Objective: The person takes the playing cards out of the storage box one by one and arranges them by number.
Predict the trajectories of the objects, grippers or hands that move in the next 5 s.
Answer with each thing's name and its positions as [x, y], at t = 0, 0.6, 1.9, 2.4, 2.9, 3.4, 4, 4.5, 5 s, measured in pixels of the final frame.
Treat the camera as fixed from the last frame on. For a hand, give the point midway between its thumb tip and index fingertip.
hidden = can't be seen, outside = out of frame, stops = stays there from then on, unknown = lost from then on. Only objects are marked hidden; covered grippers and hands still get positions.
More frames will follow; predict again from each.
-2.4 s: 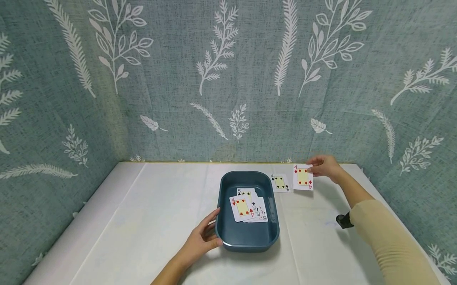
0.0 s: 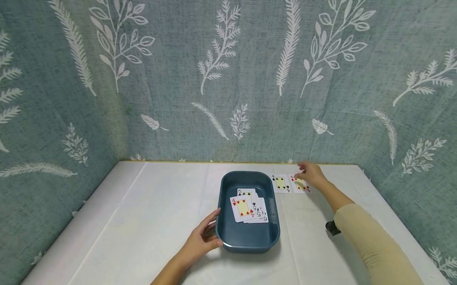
four of hearts playing card: [243, 208] [243, 208] [243, 208] [243, 208] [243, 208] [242, 207] [241, 204] [241, 202] [238, 200]
right hand: [289, 170] [282, 164] [249, 171] [239, 182] [236, 197] [237, 203] [236, 199] [237, 196] [235, 191]

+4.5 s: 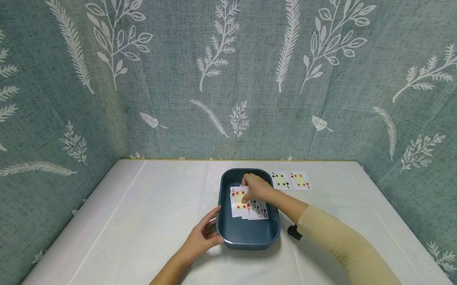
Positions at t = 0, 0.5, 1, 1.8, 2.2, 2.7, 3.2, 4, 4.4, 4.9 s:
four of hearts playing card: [241, 199] [238, 197] [242, 190] [262, 177] [272, 174] [283, 171] [297, 168] [320, 171] [325, 176] [325, 180]
right hand: [237, 194] [235, 188] [238, 180] [258, 166] [268, 164] [279, 161] [294, 158] [317, 161] [321, 167] [321, 172]

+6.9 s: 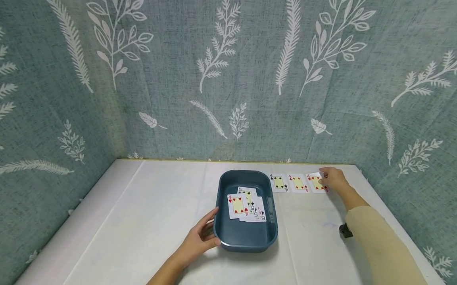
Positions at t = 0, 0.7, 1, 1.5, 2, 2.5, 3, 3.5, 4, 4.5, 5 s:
right hand: [313, 175] [305, 172] [297, 170] [286, 170] [272, 169] [258, 172] [244, 179] [237, 187] [233, 196] [233, 202] [234, 201]

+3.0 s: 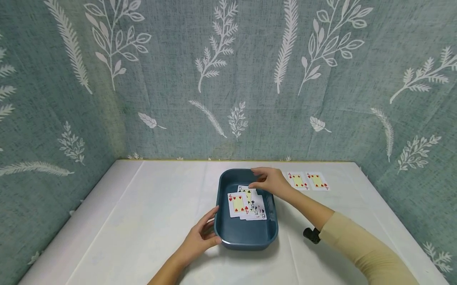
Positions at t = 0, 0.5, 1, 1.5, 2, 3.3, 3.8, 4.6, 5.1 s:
four of hearts playing card: [238, 203] [238, 203] [238, 203] [237, 204] [238, 204] [237, 195] [245, 188] [265, 184] [273, 184]
right hand: [244, 178] [236, 186] [233, 195] [233, 201] [234, 200] [234, 186] [243, 178] [263, 174] [270, 175]

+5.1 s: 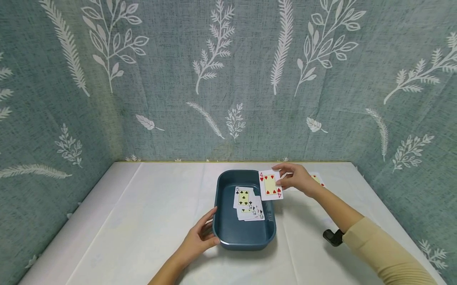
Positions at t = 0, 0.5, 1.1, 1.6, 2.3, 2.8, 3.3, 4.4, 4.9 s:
four of hearts playing card: [271, 184] [281, 182] [296, 179] [310, 178] [327, 176] [337, 177] [343, 179] [335, 178] [332, 179]
right hand: [268, 176] [279, 173] [294, 171] [308, 171] [326, 169] [338, 171] [342, 175] [334, 174] [332, 176]

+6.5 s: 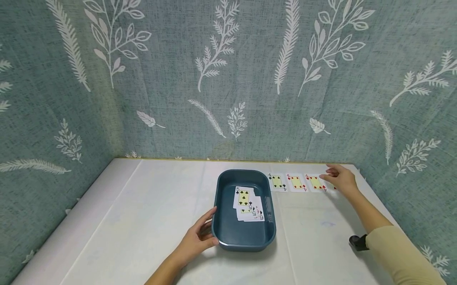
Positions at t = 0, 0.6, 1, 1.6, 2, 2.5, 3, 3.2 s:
right hand: [316, 169] [300, 166] [283, 166] [259, 175] [246, 180] [237, 188] [236, 193] [237, 195]

